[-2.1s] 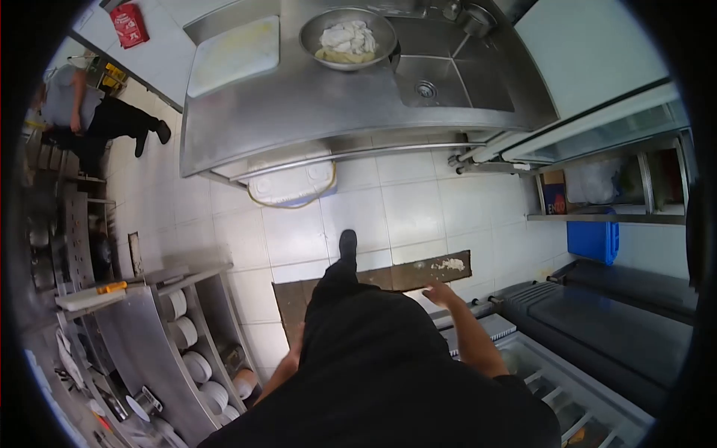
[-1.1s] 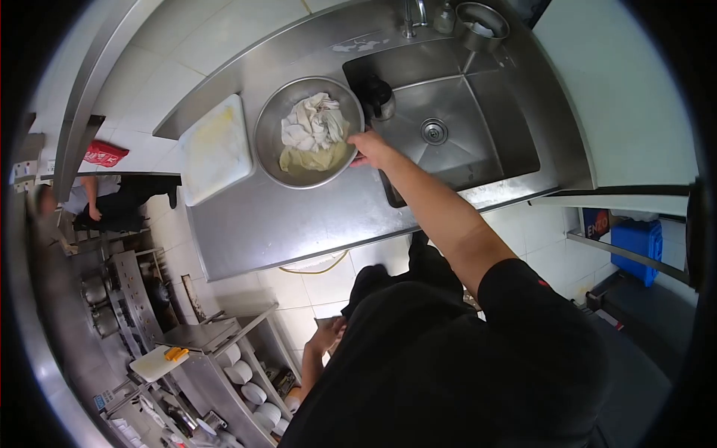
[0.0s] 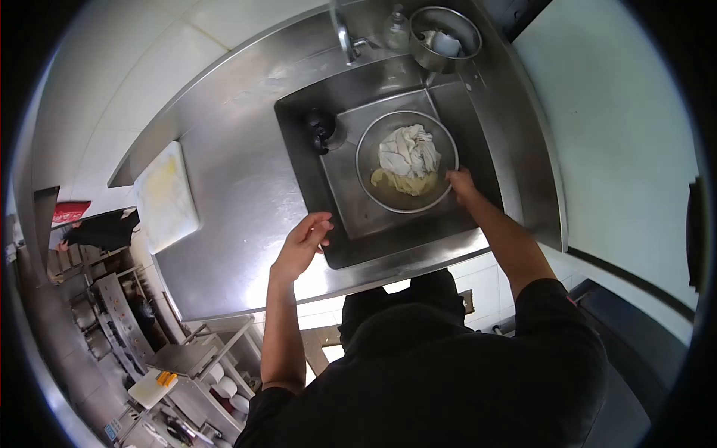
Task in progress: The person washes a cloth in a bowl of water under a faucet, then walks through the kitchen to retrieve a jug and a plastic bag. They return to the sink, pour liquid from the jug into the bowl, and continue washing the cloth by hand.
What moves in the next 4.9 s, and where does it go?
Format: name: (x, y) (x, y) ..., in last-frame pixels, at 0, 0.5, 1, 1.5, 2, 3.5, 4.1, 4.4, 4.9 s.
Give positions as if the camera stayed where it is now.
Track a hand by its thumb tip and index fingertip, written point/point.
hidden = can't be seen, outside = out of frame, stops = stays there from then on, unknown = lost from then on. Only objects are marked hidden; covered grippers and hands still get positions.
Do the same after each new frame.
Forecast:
large steel bowl: (407, 161) (397, 160) (390, 160) stops
white cloth: (409, 151) (409, 151) (409, 151) (409, 151) (409, 151) (368, 118) (371, 122) (360, 116) (370, 112)
left hand: (326, 224)/(330, 219) (386, 185)/(387, 187) (381, 286)/(385, 287) (366, 176)/(368, 169) (381, 150)/(384, 149) (350, 94)/(357, 96) (364, 99)/(367, 99) (335, 89)/(346, 84) (357, 108)/(366, 106)
right hand: (447, 176)/(448, 165) (439, 167)/(446, 153) (445, 157)/(439, 143) (432, 128)/(439, 104) (377, 76)/(372, 50) (373, 97)/(363, 113) (372, 91)/(363, 108) (374, 112)/(361, 121) (360, 106)/(364, 111)

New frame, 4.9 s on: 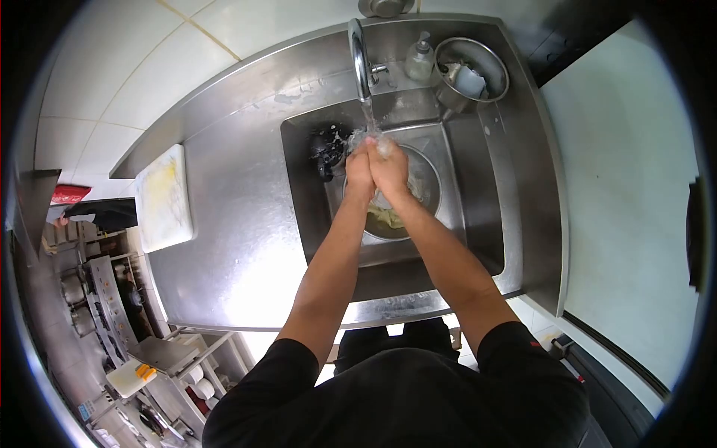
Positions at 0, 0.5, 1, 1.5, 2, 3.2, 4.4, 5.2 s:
white cloth: (379, 148) (381, 165) (378, 159) (369, 161) (361, 158) (384, 182) hidden hidden
left hand: (366, 141)/(376, 140) (363, 140)/(370, 141) (374, 137)/(381, 144) (360, 139)/(374, 143) (353, 148)/(367, 144) (372, 199)/(371, 193) (311, 436)/(318, 432) (287, 418)/(288, 417)
right hand: (369, 141)/(373, 146) (391, 128)/(376, 139) (383, 118)/(383, 138) (392, 157)/(384, 165) (349, 153)/(357, 151) (400, 171)/(400, 163) (204, 360)/(209, 355) outside

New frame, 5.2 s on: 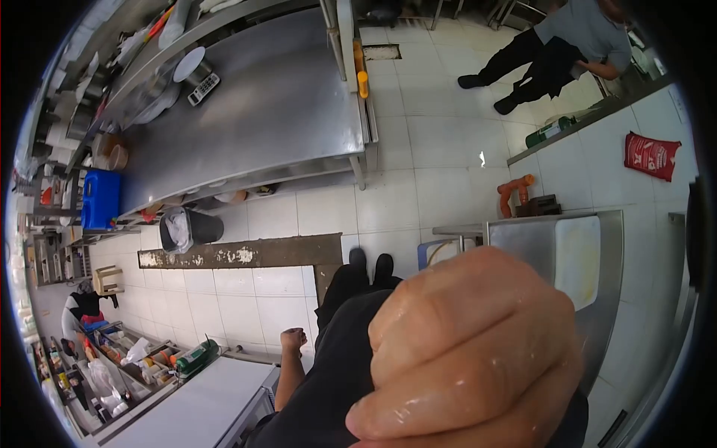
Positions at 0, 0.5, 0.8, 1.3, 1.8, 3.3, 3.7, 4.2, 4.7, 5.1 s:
left hand: (302, 329)/(304, 330) (303, 234)/(302, 230) (324, 207)/(321, 206) (381, 159)/(380, 161) (394, 64)/(393, 68) outside outside outside (573, 12)/(572, 13) (599, 32)/(598, 33)
right hand: outside (445, 142)/(449, 129) (490, 165)/(495, 162) (513, 124)/(514, 128) (491, 75)/(491, 79) (519, 9)/(518, 10) (529, 9)/(529, 12) (559, 17)/(558, 17) (592, 45)/(592, 45) (609, 64)/(608, 65)

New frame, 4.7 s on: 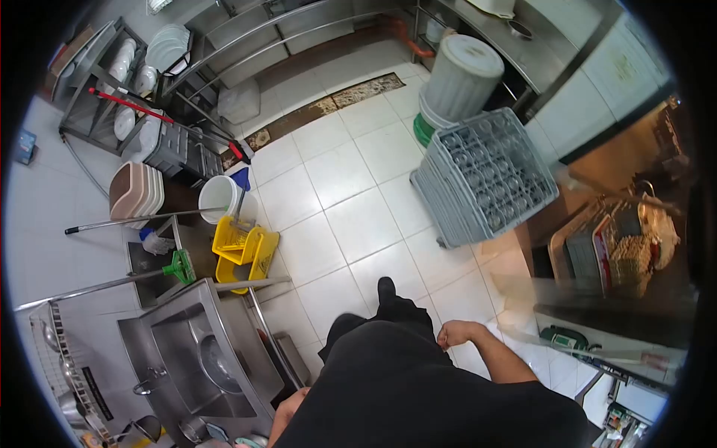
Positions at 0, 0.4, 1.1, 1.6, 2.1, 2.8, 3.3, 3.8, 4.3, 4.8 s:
translucent plastic jug: hidden (435, 29) (435, 29) (435, 29) (429, 31) (422, 34) (401, 22) (386, 33) (411, 119) (391, 224)
left hand: (322, 399)/(325, 396) (299, 294)/(305, 293) (302, 83)/(297, 81) outside outside outside outside (372, 3)/outside (391, 62)/(409, 63) (446, 138)/(458, 143)
right hand: (444, 347)/(441, 346) (431, 258)/(427, 256) (405, 65)/(409, 68) (390, 22)/(392, 26) (426, 20)/(434, 24) (424, 27)/(424, 29) (405, 10)/(406, 11) (380, 15)/(383, 18) (407, 98)/(401, 106) (398, 231)/(388, 233)

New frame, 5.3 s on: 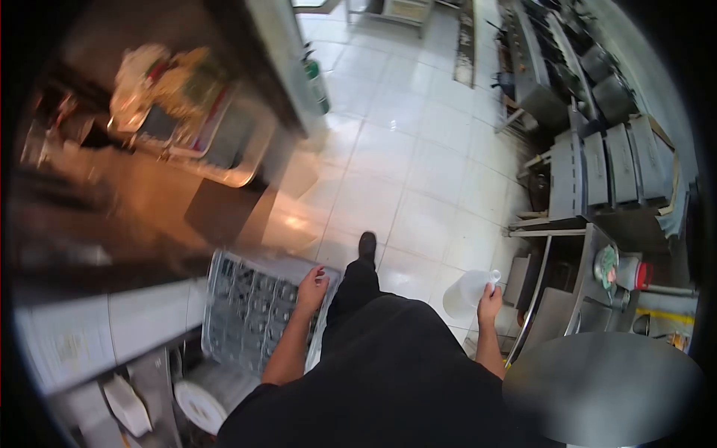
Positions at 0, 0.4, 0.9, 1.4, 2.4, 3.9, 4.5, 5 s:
translucent plastic jug: (468, 295) (505, 186) (463, 6) outside outside outside outside outside
chrome faucet handle: hidden hidden hidden hidden hidden hidden (151, 15) (145, 40)
left hand: (328, 278)/(322, 266) (348, 132)/(342, 131) (345, 141)/(343, 151) (336, 16)/(332, 21) outside outside (180, 3)/(179, 7) (148, 45)/(148, 45)
right hand: (488, 286)/(488, 294) (507, 209)/(509, 218) (476, 49)/(479, 53) outside outside outside outside outside

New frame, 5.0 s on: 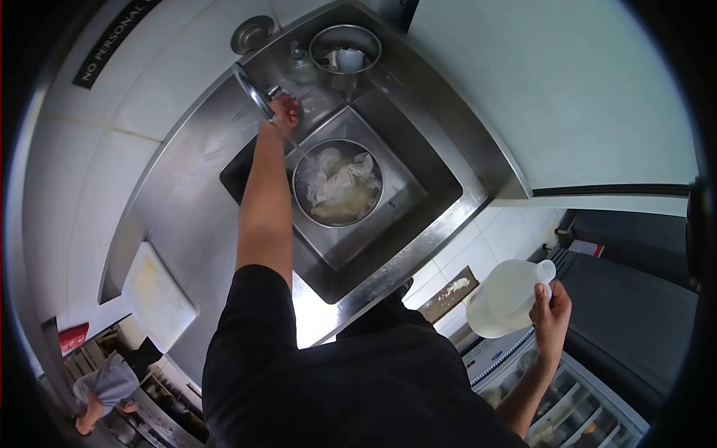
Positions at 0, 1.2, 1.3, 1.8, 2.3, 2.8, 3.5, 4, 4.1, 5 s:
white cloth: (339, 176) (348, 166) (350, 168) (365, 166) (360, 160) stops
yellow cloth: (342, 206) (342, 206) (342, 206) (342, 206) (342, 206) (375, 207) (375, 199) stops
translucent plastic jug: (506, 298) (496, 279) (496, 278) (497, 277) (494, 269) (492, 277) (490, 272) stops
left hand: (290, 95)/(291, 97) (349, 200)/(337, 190) (350, 201)/(339, 192) (361, 203)/(348, 175) (348, 227)/(353, 201) (361, 235)/(363, 219) (365, 225)/(369, 208) (365, 224)/(369, 208) (365, 223)/(370, 207) (362, 219)/(365, 207)
right hand: (540, 282)/(541, 299) (525, 271)/(524, 281) (527, 271)/(525, 281) (527, 270)/(525, 280) (522, 262)/(520, 269) (520, 270)/(519, 275) (518, 267)/(517, 274) stops

